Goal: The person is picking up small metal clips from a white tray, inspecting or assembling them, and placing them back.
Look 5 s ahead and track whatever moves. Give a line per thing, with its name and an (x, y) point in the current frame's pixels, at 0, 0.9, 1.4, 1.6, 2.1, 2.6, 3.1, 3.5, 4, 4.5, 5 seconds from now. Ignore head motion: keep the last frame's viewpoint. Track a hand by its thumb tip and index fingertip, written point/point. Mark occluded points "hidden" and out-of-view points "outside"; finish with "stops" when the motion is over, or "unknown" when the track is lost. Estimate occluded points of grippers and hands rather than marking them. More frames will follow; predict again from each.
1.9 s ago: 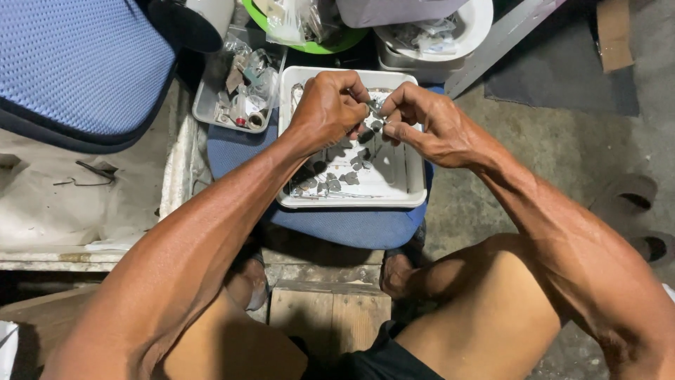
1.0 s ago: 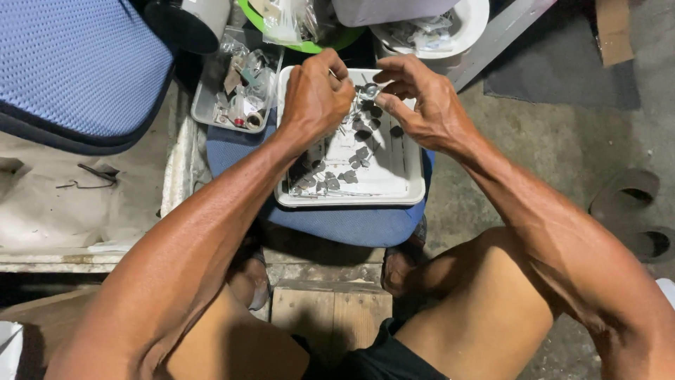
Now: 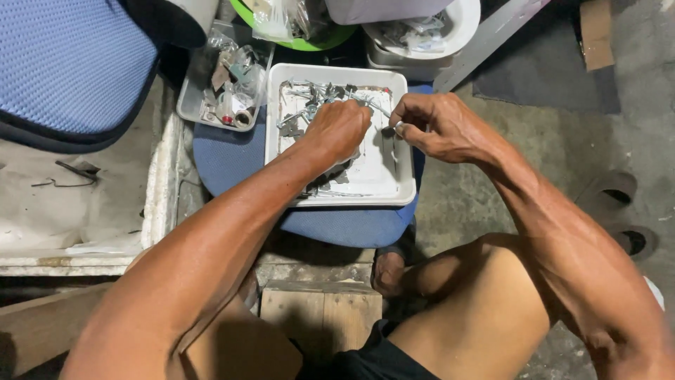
silver roofing nail: (398, 126) (376, 127) (376, 114) (377, 98) hidden hidden hidden hidden hidden hidden hidden
silver roofing nail: hidden hidden hidden hidden hidden (388, 97) (399, 97) (389, 108) (385, 109) (381, 111) (373, 101)
dark gray washer: hidden hidden hidden hidden hidden hidden hidden (362, 104) (361, 102) (373, 111) (371, 103)
left hand: (350, 134)/(353, 135) (352, 117)/(354, 119) (368, 110)/(373, 113) (356, 95)/(359, 100) (331, 109)/(339, 108) (356, 129)/(349, 133) (361, 118)/(366, 128) (356, 106)/(358, 108) (356, 107)/(356, 107) (372, 108)/(370, 109) (381, 109)/(371, 103)
right hand: (401, 128)/(395, 128) (378, 131)/(372, 129) (377, 123)/(372, 116) (388, 102)/(379, 86) (379, 115)/(370, 86) (393, 96)/(384, 94) (396, 107)/(402, 95) (385, 118)/(391, 109) (381, 119)/(384, 108) (378, 119)/(383, 110) (381, 106)/(389, 111)

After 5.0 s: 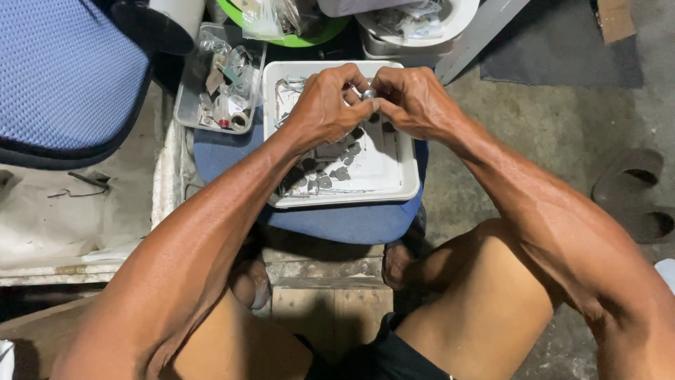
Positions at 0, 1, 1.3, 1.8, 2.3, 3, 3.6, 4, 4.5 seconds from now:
silver roofing nail: hidden hidden hidden hidden hidden hidden (344, 115) (358, 106) (350, 112)
dark gray washer: hidden hidden hidden hidden hidden hidden hidden (314, 103) (328, 109)
left hand: (376, 103)/(366, 97) (345, 107)/(351, 121) (346, 109)/(349, 111) (279, 122)/(284, 120) (275, 134)/(278, 132) (277, 120)/(279, 124) (286, 115)/(284, 112) (310, 105)/(307, 107) (325, 115)/(324, 105)
right hand: (377, 100)/(384, 104) (389, 101)/(376, 105) (392, 111)/(385, 110) (349, 157)/(340, 151) (317, 199)/(319, 195) (337, 127)/(320, 102) (349, 117)/(353, 118) (363, 109)/(364, 107) (355, 113)/(354, 111)

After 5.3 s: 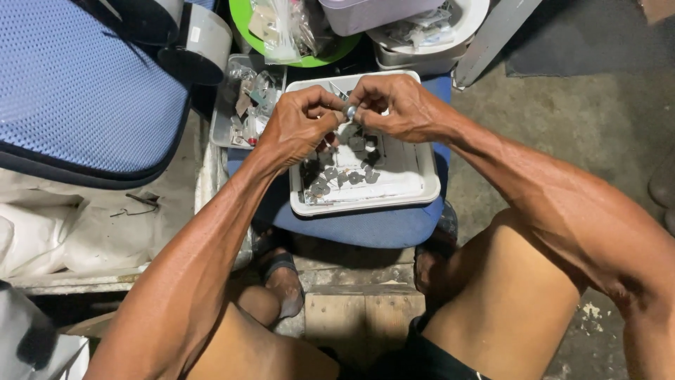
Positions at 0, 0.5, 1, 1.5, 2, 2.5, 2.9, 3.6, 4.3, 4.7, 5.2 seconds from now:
silver roofing nail: hidden hidden hidden hidden (381, 118) (366, 126) (358, 119) hidden hidden hidden hidden
left hand: (335, 121)/(345, 109) (323, 148)/(319, 148) (360, 156)/(367, 150) (369, 156)/(370, 153) (350, 128)/(353, 128) (346, 124)/(350, 123) (347, 113)/(355, 110) (308, 101)/(315, 103) (316, 111)/(312, 112) (319, 110)/(317, 112) (319, 104)/(325, 89)
right hand: (358, 114)/(354, 108) (343, 134)/(336, 126) (371, 111)/(363, 103) (389, 101)/(384, 98) (384, 118)/(378, 121) (370, 126)/(367, 127) (366, 119)/(358, 109) (361, 110)/(347, 93) (372, 131)/(380, 127) (361, 115)/(358, 105) (352, 117)/(352, 117)

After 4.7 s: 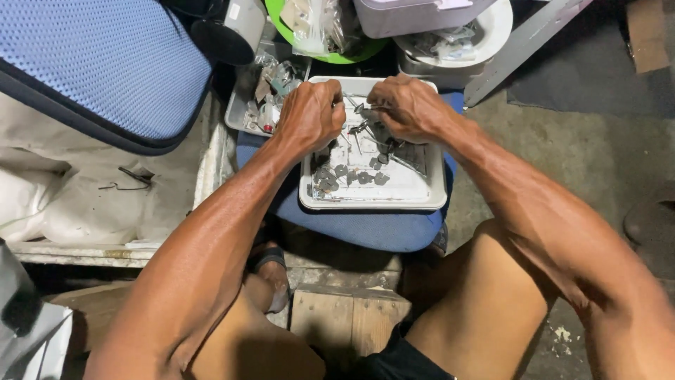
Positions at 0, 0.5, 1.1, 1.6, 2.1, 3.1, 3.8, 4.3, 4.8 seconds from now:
silver roofing nail: hidden (364, 109) (386, 105) (378, 106) hidden hidden hidden hidden hidden
silver roofing nail: hidden hidden hidden hidden hidden (373, 112) (377, 112) (379, 111) (378, 127)
left hand: (339, 108)/(337, 110) (343, 102)/(350, 88) (375, 115)/(361, 128) (387, 117)/(384, 87) (343, 93)/(350, 84) (353, 117)/(361, 100) (356, 114)/(355, 119) (355, 109)/(352, 113) (365, 139)/(369, 134)
right hand: (379, 119)/(377, 109) (372, 119)/(372, 119) (394, 106)/(395, 102) (386, 108)/(385, 107) (396, 97)/(391, 99) (385, 115)/(374, 112) (386, 115)/(378, 106) (381, 105)/(381, 102) (388, 132)/(382, 122)

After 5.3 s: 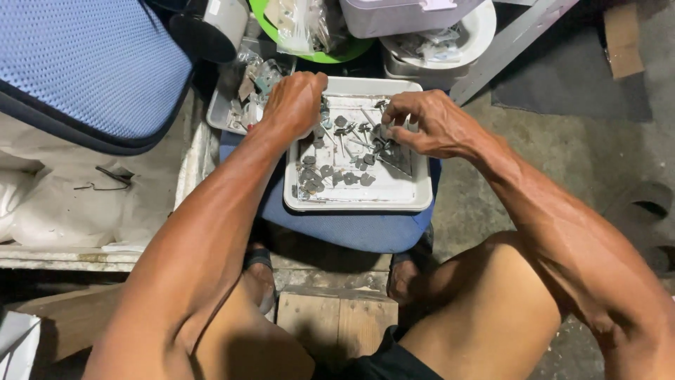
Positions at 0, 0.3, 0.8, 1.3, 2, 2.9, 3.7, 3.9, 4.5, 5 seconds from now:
silver roofing nail: hidden hidden hidden (381, 96) (381, 116) (373, 120) hidden hidden hidden hidden
left hand: (310, 108)/(318, 98) (312, 101)/(320, 104) (313, 113)/(316, 104) (375, 84)/(375, 87) (337, 117)/(339, 117) (350, 106)/(354, 100) (331, 113)/(331, 117) (328, 132)/(325, 136) (321, 167)/(324, 164) (332, 159)/(332, 159)
right hand: (394, 133)/(389, 126) (384, 137)/(385, 137) (393, 140)/(389, 138) (389, 99)/(389, 87) (385, 119)/(388, 113) (381, 124)/(379, 115) (372, 115)/(370, 105) (365, 148)/(360, 142) (367, 132)/(360, 124) (377, 142)/(367, 136)

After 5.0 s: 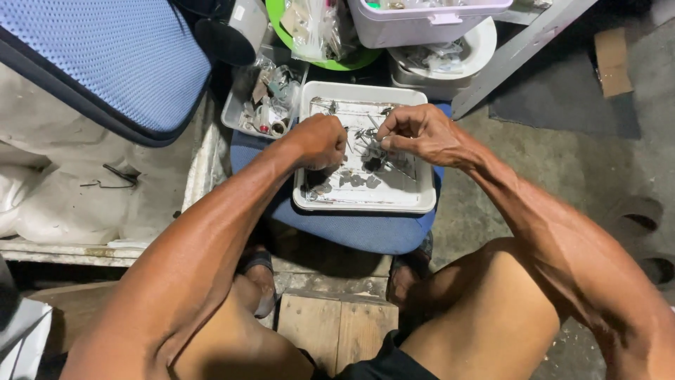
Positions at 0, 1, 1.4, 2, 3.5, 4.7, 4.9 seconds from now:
silver roofing nail: (379, 139) (366, 133) hidden hidden hidden hidden hidden
left hand: (339, 162)/(339, 162) (359, 135)/(365, 134) (340, 158)/(338, 159) (358, 146)/(356, 142) (353, 133)/(357, 133) (344, 122)/(346, 107) (336, 137)/(338, 132)
right hand: (385, 144)/(376, 138) (375, 137)/(369, 116) (385, 119)/(378, 113) (388, 146)/(387, 140) (380, 135)/(378, 126) (406, 142)/(404, 135) (408, 158)/(407, 152)

